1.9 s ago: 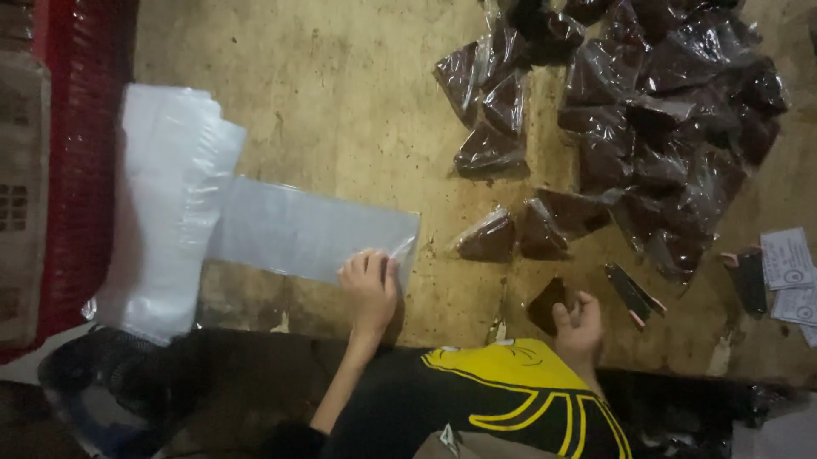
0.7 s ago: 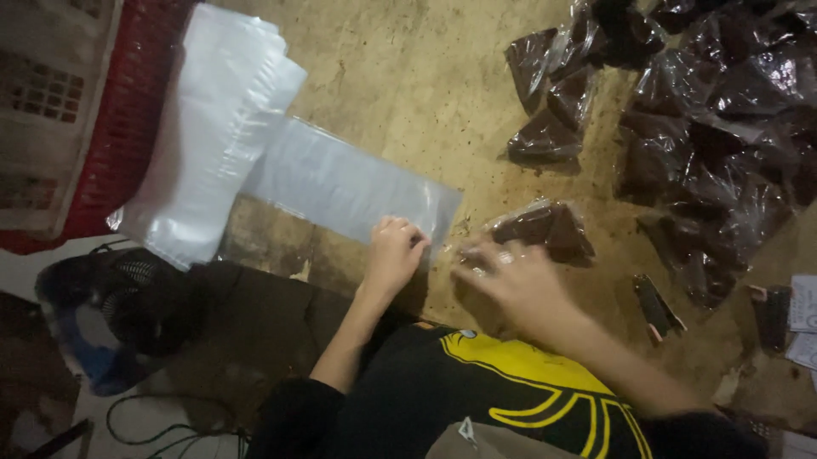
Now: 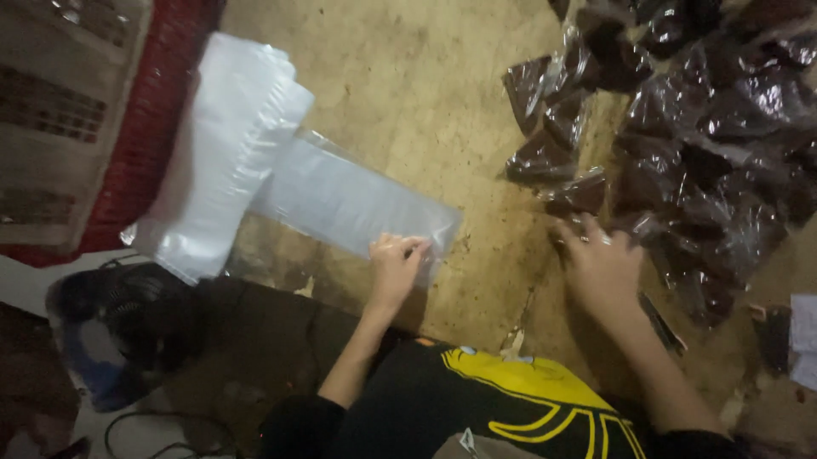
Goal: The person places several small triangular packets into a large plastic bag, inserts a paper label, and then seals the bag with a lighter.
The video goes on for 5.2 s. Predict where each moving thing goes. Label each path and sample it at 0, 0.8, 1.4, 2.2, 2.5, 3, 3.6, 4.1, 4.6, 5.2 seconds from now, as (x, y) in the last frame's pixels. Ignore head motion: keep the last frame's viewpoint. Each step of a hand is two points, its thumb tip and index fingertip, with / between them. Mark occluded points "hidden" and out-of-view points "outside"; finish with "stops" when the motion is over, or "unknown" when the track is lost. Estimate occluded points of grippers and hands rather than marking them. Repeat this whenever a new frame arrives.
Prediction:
clear plastic bag: (357, 204) (400, 200) (410, 168) (448, 159) (432, 173) (428, 166) (447, 162) (456, 142) (457, 142) (454, 135)
brown triangular packet: (577, 240) (573, 276) (567, 294) (511, 245) (493, 232) (466, 208) (469, 206) (479, 202) (483, 200) (469, 184)
brown triangular packet: (571, 229) (568, 267) (560, 286) (502, 240) (487, 228) (459, 207) (464, 201) (472, 197) (478, 194) (462, 184)
brown triangular packet: (541, 159) (541, 159) (541, 159) (541, 159) (541, 159) (541, 159) (541, 159) (532, 165) (600, 211) (528, 237)
brown triangular packet: (577, 195) (598, 190) (598, 190) (598, 190) (598, 190) (598, 190) (598, 190) (598, 190) (623, 197) (539, 228)
left hand: (431, 244)/(426, 244) (490, 229)/(509, 206) (481, 258)/(486, 257) (491, 260)/(510, 241) (486, 257)/(506, 236) (499, 277)/(508, 248) (463, 211)/(465, 185) (492, 245)/(489, 187) (489, 234)/(472, 185) (483, 233)/(499, 188)
right hand: (574, 257)/(561, 225) (587, 303)/(557, 262) (552, 313)/(549, 266) (502, 255)/(503, 236) (505, 252)/(501, 227) (480, 260)/(487, 211) (478, 238)/(486, 210) (529, 163)/(536, 128) (601, 201)/(610, 215) (523, 266)/(544, 217)

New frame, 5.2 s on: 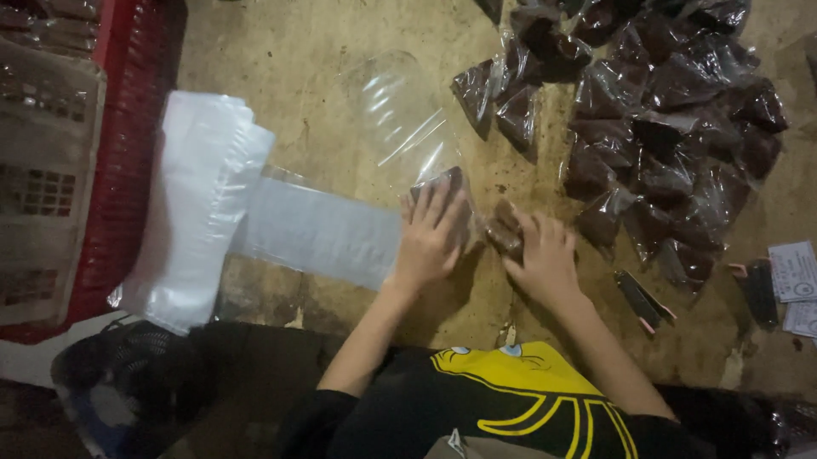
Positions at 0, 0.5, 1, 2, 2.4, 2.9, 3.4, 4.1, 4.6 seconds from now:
clear plastic bag: (415, 147) (414, 149) (411, 162) (430, 163) (445, 167) (450, 175) (441, 160) stops
brown triangular packet: (504, 233) (483, 229) (473, 199) (474, 181) hidden hidden hidden hidden hidden
brown triangular packet: (509, 223) (490, 224) (483, 197) (485, 184) hidden hidden hidden hidden hidden
brown triangular packet: (517, 120) (517, 120) (517, 120) (517, 120) (517, 120) (505, 147) (674, 250) (515, 247) (471, 214)
left hand: (461, 236)/(466, 190) (475, 229)/(486, 203) (481, 224)/(489, 196) (436, 151)/(428, 150) (469, 193)/(414, 141) (477, 195)/(415, 134) (505, 200)/(497, 161) (477, 220)/(493, 189) (475, 222)/(487, 202)
right hand: (507, 261)/(517, 211) (478, 246)/(496, 218) (488, 215)/(491, 216) (476, 218)/(485, 208) (476, 211)/(474, 208) (489, 159)/(513, 130) (696, 236)/(687, 226) (516, 263)/(504, 241) (445, 226)/(436, 212)

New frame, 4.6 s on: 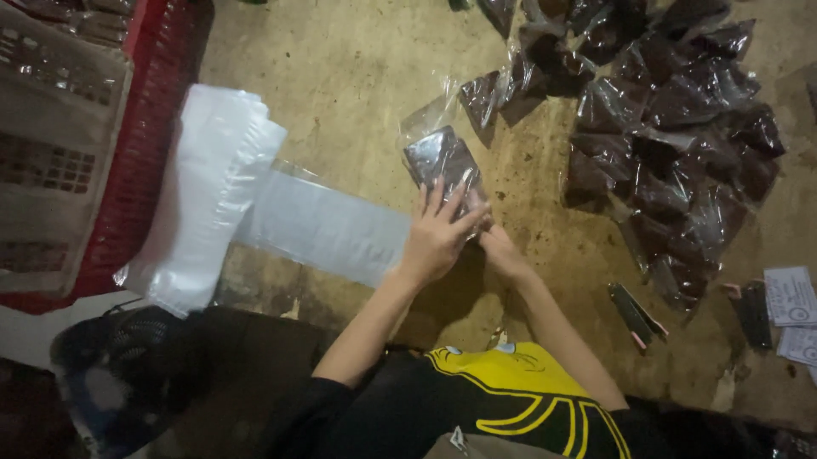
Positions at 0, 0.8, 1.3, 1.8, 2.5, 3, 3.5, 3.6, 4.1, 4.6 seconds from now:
clear plastic bag: (443, 163) (441, 165) (435, 164) (434, 154) (435, 165) (435, 165) (436, 163) (439, 164) (431, 162) (424, 185)
brown triangular packet: (472, 214) (457, 207) (442, 208) hidden hidden hidden hidden hidden hidden hidden
brown triangular packet: (590, 179) (590, 179) (595, 170) (590, 230) (679, 319) (553, 257) (519, 260) (518, 267) (477, 245) (464, 217)
brown triangular packet: hidden hidden hidden (661, 235) (618, 251) (531, 239) (508, 276) (508, 281) (471, 248) (459, 221)
left hand: (477, 226)/(490, 206) (450, 245)/(461, 221) (425, 243)/(437, 194) (475, 211)/(459, 165) (605, 235)/(616, 228) (519, 234)/(517, 232) (446, 231)/(447, 189) (436, 227)/(445, 191) (471, 235)/(478, 212) (486, 239)/(485, 216)
right hand: (446, 226)/(439, 212) (456, 225)/(465, 205) (559, 197)/(569, 168) (576, 228)/(619, 225) (690, 318)/(692, 305) (560, 238)/(552, 237) (505, 296)/(518, 271) (521, 309)/(515, 277) (462, 253)/(476, 241) (481, 228)/(482, 232)

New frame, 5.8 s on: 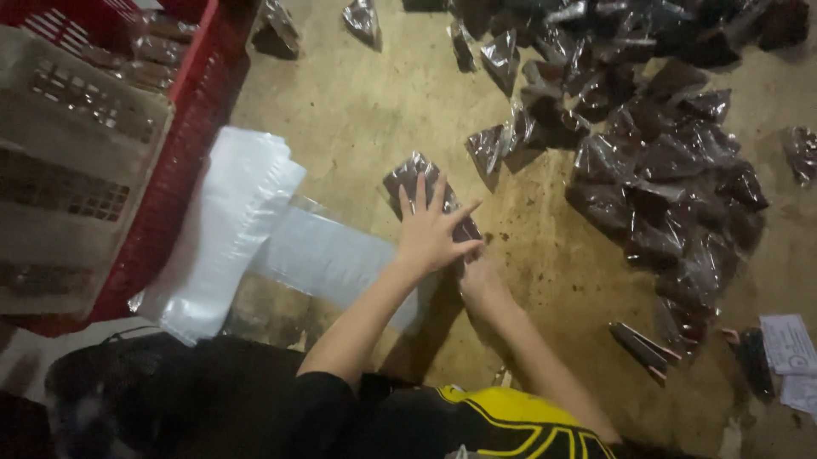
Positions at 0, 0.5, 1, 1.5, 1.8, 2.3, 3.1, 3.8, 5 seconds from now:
clear plastic bag: (437, 219) (445, 203) (458, 208) (451, 210) (446, 202) (446, 202) (449, 197) (450, 202) (451, 227)
brown triangular packet: (597, 204) (597, 204) (597, 204) (583, 203) (631, 350) (558, 238) (555, 308) (496, 270) (466, 258)
brown triangular packet: (485, 152) (485, 152) (485, 152) (485, 152) (496, 136) (520, 221) (544, 309) (488, 273) (460, 261)
left hand: (485, 247)/(479, 201) (476, 164)/(423, 143) (500, 175)/(440, 136) (492, 160)/(441, 130) (489, 161)/(495, 121) (530, 184)/(525, 184) (499, 280)/(504, 272) (498, 296)/(513, 283) (528, 319)/(520, 319)
right hand: (461, 261)/(459, 255) (463, 262)/(464, 235) (478, 304)/(456, 275) (589, 227)/(580, 196) (625, 361)/(626, 330) (561, 248)/(562, 240) (547, 331)/(530, 305) (513, 283)/(506, 276) (461, 246)/(466, 256)

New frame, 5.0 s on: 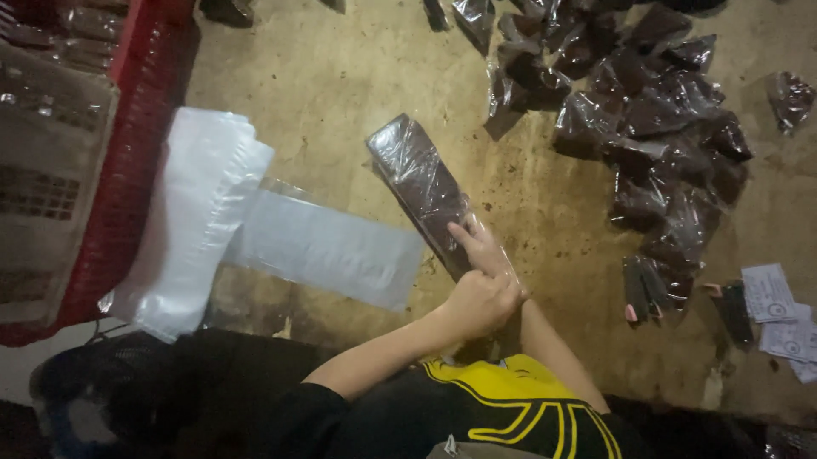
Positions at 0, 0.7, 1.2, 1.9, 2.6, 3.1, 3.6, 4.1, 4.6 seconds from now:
clear plastic bag: (437, 204) (432, 206) (453, 211) (448, 212) (441, 211) (446, 205) (447, 206) (443, 202) (460, 200)
white paper label: (768, 292) (768, 292) (808, 305) (563, 310) (464, 230) (457, 229) (451, 214) (439, 194) (472, 182)
left hand: (518, 294)/(510, 293) (496, 194)/(468, 152) (424, 146)/(414, 122) (439, 174)/(419, 138) (438, 172)/(418, 137) (434, 215)/(422, 143) (430, 196)/(422, 141) (442, 207)/(424, 141) (457, 237)/(435, 154)
right hand: (447, 224)/(453, 234) (698, 280)/(714, 280) (792, 310)/outside (586, 320)/(585, 314) (468, 234)/(473, 224) (450, 232)/(460, 227) (445, 214)/(455, 223) (437, 218)/(448, 233) (479, 241)/(463, 219)

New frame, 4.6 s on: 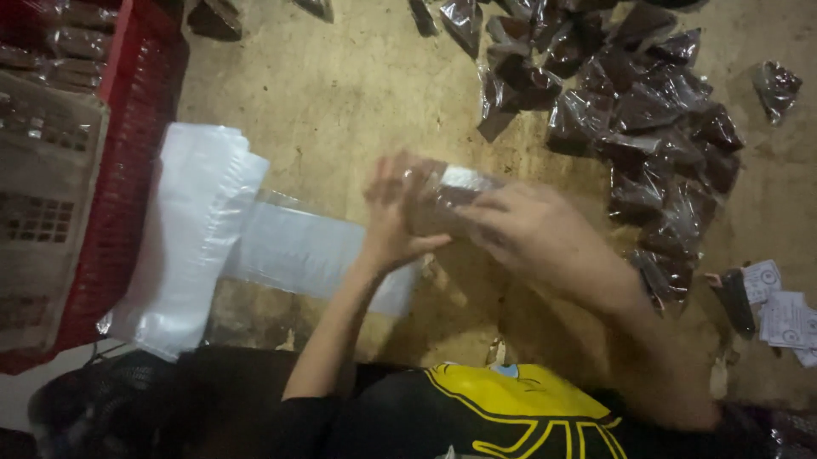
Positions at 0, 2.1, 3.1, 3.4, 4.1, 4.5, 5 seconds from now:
clear plastic bag: (453, 204) (519, 243) (504, 301) (494, 303) (493, 304) (498, 292) (518, 280)
left hand: (453, 242)/(427, 160) (508, 263)/(496, 275) (520, 295)/(519, 286) (494, 318)/(499, 282) (492, 298)/(494, 301) (500, 284)/(506, 273) (529, 268)/(523, 268)
right hand: (475, 246)/(458, 224) (527, 245)/(546, 262) (515, 308)/(502, 303) (504, 302)/(496, 298) (493, 306)/(506, 297) (559, 268)/(553, 265) (633, 292)/(661, 272)

